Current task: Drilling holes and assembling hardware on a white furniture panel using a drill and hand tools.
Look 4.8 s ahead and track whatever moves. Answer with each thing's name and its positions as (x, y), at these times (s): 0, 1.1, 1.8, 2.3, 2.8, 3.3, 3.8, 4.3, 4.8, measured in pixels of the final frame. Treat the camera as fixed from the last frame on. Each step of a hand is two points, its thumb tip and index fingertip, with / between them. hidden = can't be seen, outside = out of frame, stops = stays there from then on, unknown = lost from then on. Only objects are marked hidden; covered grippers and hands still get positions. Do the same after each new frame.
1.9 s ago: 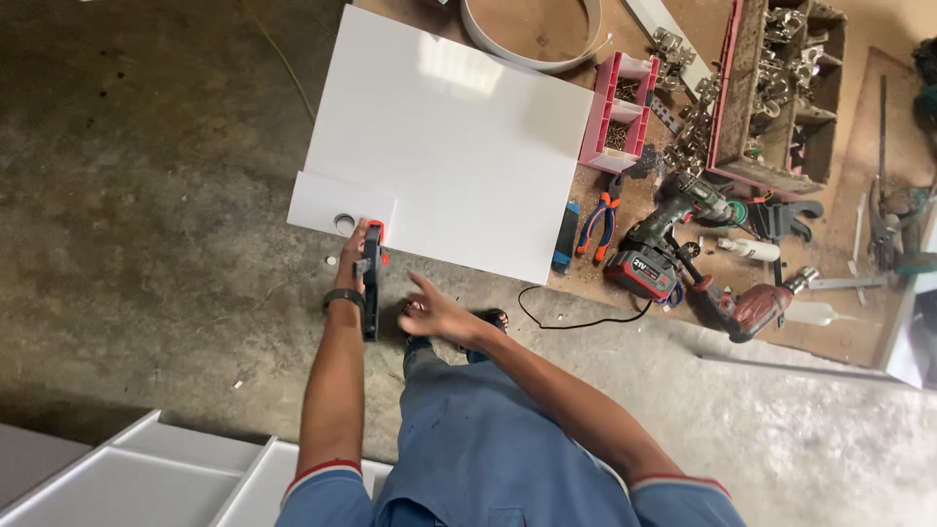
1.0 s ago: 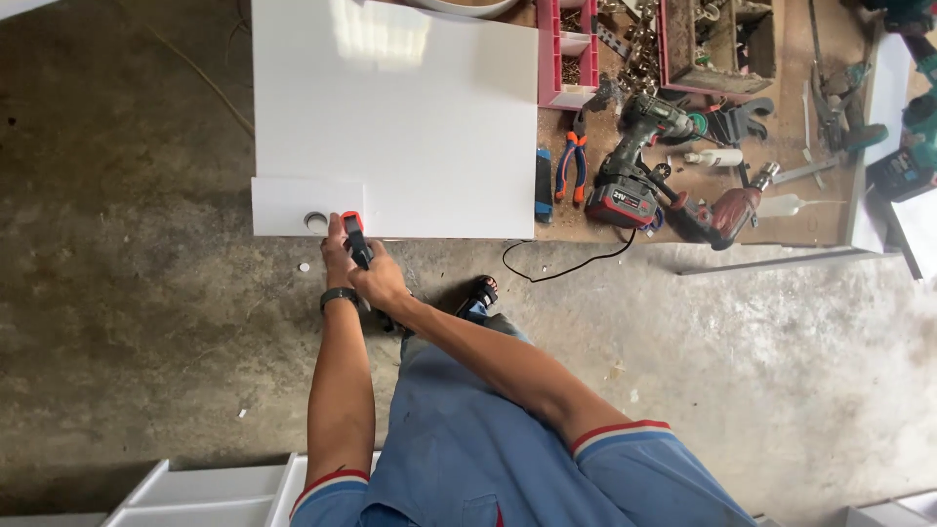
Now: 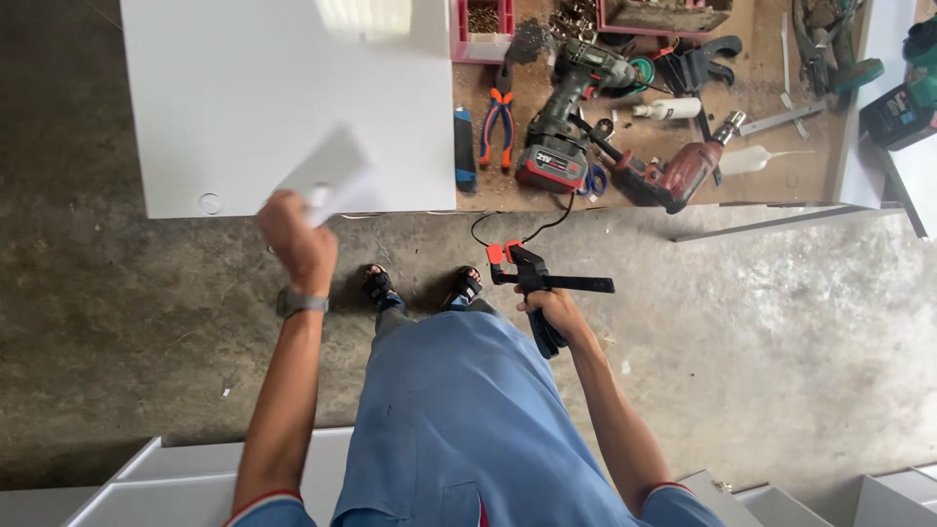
black bar clamp with orange pads: (531, 274) (487, 268) (441, 228) (413, 216) (418, 211) (445, 238) (517, 293) (490, 280) (497, 276)
small white template with hole: (337, 184) (384, 172) (363, 175) (358, 175) (357, 171) (358, 182) stops
large white furniture panel: (293, 95) (293, 95) (293, 95) (293, 95) (293, 95) (293, 95) (285, 116) (272, 119) (258, 126)
left hand: (314, 211)/(306, 198) (347, 199)/(355, 135) (337, 185)/(353, 136) (338, 187)/(353, 136) (336, 192)/(355, 133) (298, 205)/(303, 211) (152, 206)/(154, 206) (125, 212)/(142, 213) (419, 238)/(418, 217)
right hand: (532, 303)/(520, 288) (482, 296)/(478, 275) (437, 257)/(434, 248) (401, 242)/(401, 233) (407, 229)/(403, 225) (442, 265)/(433, 258) (511, 315)/(500, 301) (488, 305)/(474, 291) (492, 300)/(481, 283)

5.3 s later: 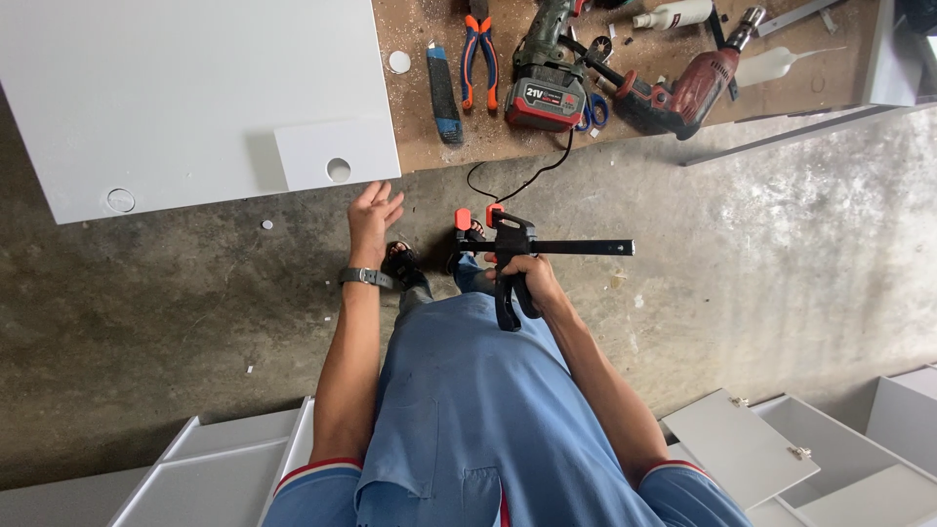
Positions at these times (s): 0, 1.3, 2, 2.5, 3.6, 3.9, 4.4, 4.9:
black bar clamp with orange pads: (514, 242) (388, 207) (355, 195) (338, 207) (334, 211) (340, 208) (364, 204) (366, 204)
small white template with hole: (337, 154) (326, 149) (300, 156) (308, 159) (308, 169) (307, 168) (308, 171) (316, 169)
large white furniture panel: (198, 91) (152, 118) stops
left hand: (387, 203)/(376, 175) (347, 177)/(339, 106) (365, 171)/(324, 113) (359, 165)/(388, 170) (364, 167)/(375, 164) (370, 166)/(380, 167) stops
right hand: (508, 268)/(494, 256) (422, 224)/(415, 220) (400, 212)/(400, 216) (396, 217)/(396, 223) (391, 219)/(394, 205) (391, 219)/(397, 203) (391, 241)/(413, 238) (404, 244)/(412, 236)

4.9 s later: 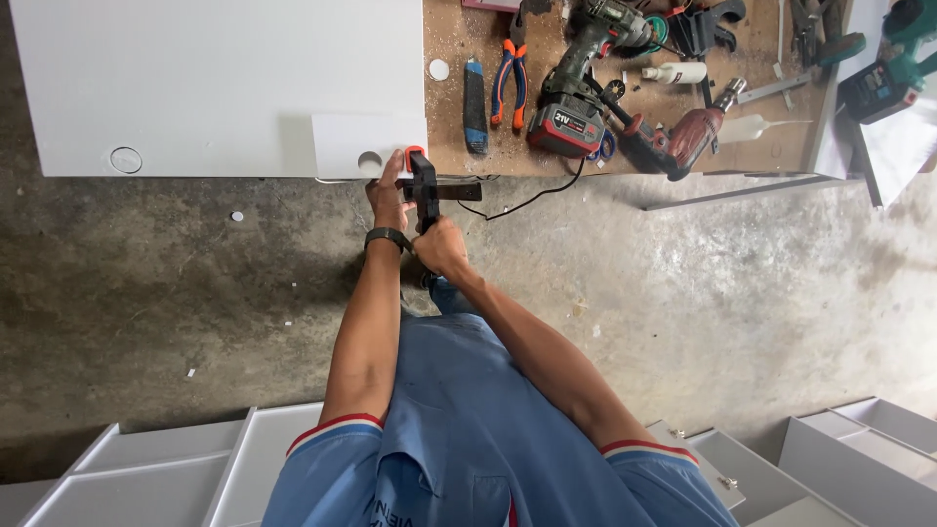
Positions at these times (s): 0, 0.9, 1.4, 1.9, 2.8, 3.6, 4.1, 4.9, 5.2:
black bar clamp with orange pads: (425, 187) (436, 176) (459, 178) (514, 178) stops
small white template with hole: (369, 146) (373, 130) (385, 130) (378, 131) (379, 128) (408, 108) (407, 105) stops
red corded drill: (693, 139) (693, 139) (693, 139) (693, 139) (745, 221) (461, 190) (436, 150) (435, 133) (430, 130)
left hand: (398, 154)/(398, 155) (367, 171)/(358, 86) (377, 170)/(376, 97) (383, 174)/(368, 90) (348, 170)/(369, 95) (394, 159)/(394, 75) (395, 152)/(394, 71) stops
right hand: (417, 237)/(423, 231) (405, 221)/(421, 204) (408, 215)/(424, 208) (634, 173)/(620, 174) (726, 266)/(704, 234) (460, 262)/(506, 184) (435, 195)/(474, 132) (438, 176)/(472, 124) (436, 178)/(466, 124)

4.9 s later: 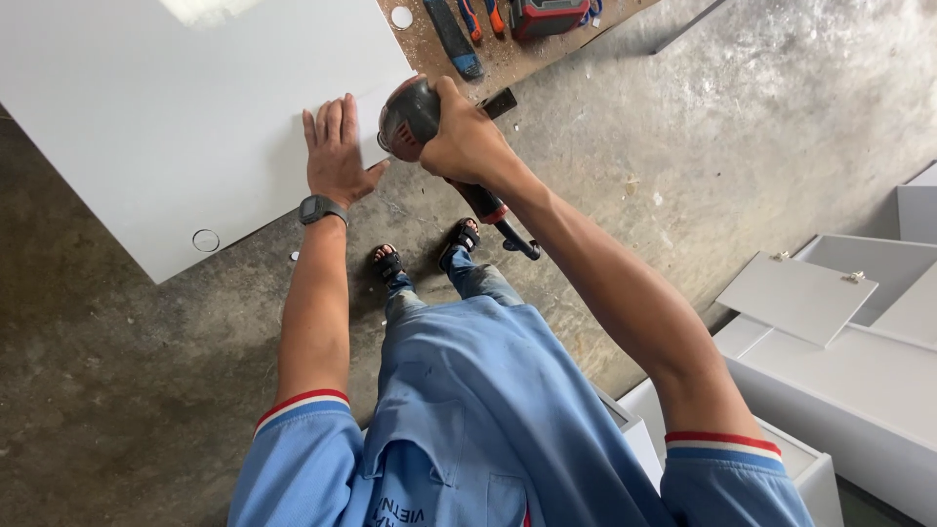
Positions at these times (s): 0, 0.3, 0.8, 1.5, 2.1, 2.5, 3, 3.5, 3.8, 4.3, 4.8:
red corded drill: (411, 120) (406, 120) (406, 122) (404, 122) (401, 124) (398, 124) (397, 125) (403, 124) (397, 126) (409, 109) (760, 58)
right hand: (435, 155)/(437, 93) (434, 158)/(432, 97) (436, 148)/(431, 97) (433, 151)/(430, 97) (433, 147)/(429, 95) (430, 150)/(424, 96) (429, 155)/(421, 101) (434, 154)/(425, 99) (430, 159)/(420, 105) (449, 148)/(437, 82) (788, 132)/(798, 50)

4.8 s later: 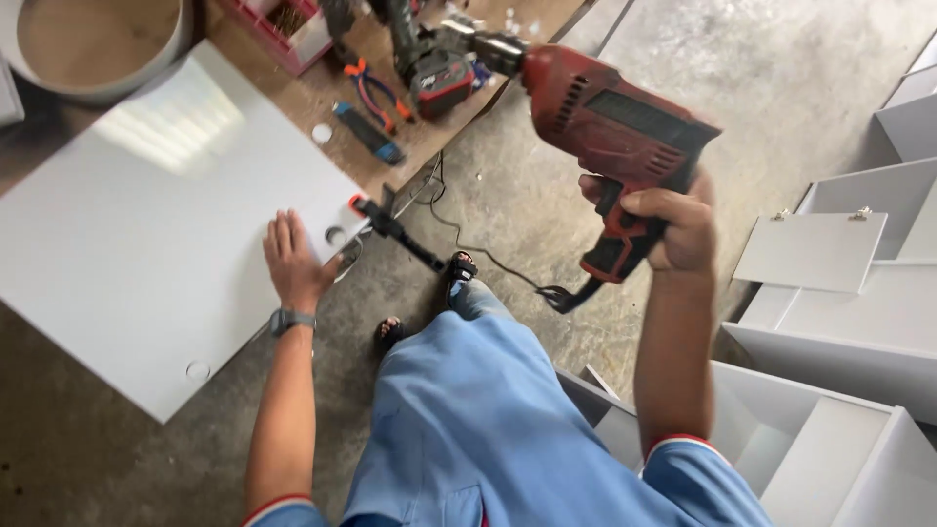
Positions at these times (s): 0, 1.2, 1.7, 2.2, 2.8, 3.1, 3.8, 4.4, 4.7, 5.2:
black bar clamp with orange pads: (385, 224) (385, 224) (385, 224) (385, 224) (385, 224) (385, 224) (385, 224) (378, 213) (458, 166) (381, 59)
small white template with hole: (322, 231) (322, 277) (322, 277) (322, 277) (322, 277) (322, 277) (329, 295) (315, 254) (326, 223) (342, 175)
red corded drill: (608, 129) (549, 88) (543, 91) (545, 84) (528, 61) stops
white labeled glue bottle: hidden (500, 45) (500, 45) (500, 45) (474, 60) (513, 30) (473, 39) stops
right hand: (634, 202)/(627, 127) (553, 104)/(540, 86) (544, 106)/(531, 90) (534, 100)/(517, 111) (495, 59)/(472, 33) (499, 41)/(510, 17) (491, 220)/(465, 176) (364, 250)/(374, 229) (447, 220)/(428, 202) (392, 120)/(366, 62)

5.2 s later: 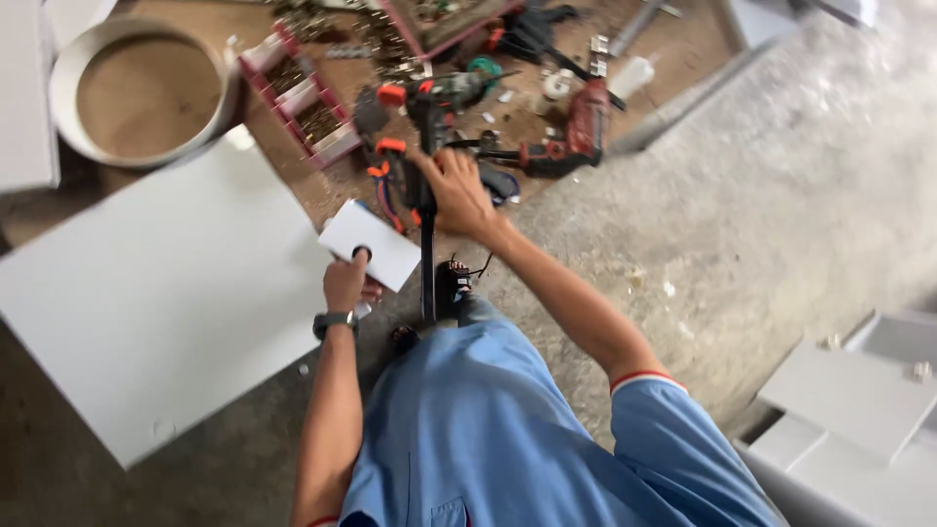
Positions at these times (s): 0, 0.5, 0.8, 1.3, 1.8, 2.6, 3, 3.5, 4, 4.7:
black bar clamp with orange pads: (423, 183) (361, 156) (352, 163) (356, 166) (353, 162) (336, 157) (343, 167) stops
small white template with hole: (369, 244) (328, 260) stops
left hand: (367, 250)/(375, 272) (314, 365)/(289, 349) (309, 365)/(286, 354) (312, 367)/(293, 356) (308, 363)/(291, 353) (310, 365)/(297, 371) (303, 368)/(308, 359) (308, 350)/(318, 347) (316, 321)/(322, 315) (325, 317)/(332, 312)
right hand: (430, 206)/(417, 152) (401, 167)/(361, 120) (401, 173)/(357, 125) (405, 184)/(360, 128) (406, 181)/(360, 124) (393, 208)/(368, 192) (346, 321)/(313, 320) (324, 344)/(319, 334) (323, 317)/(329, 311) (329, 311)/(335, 307)

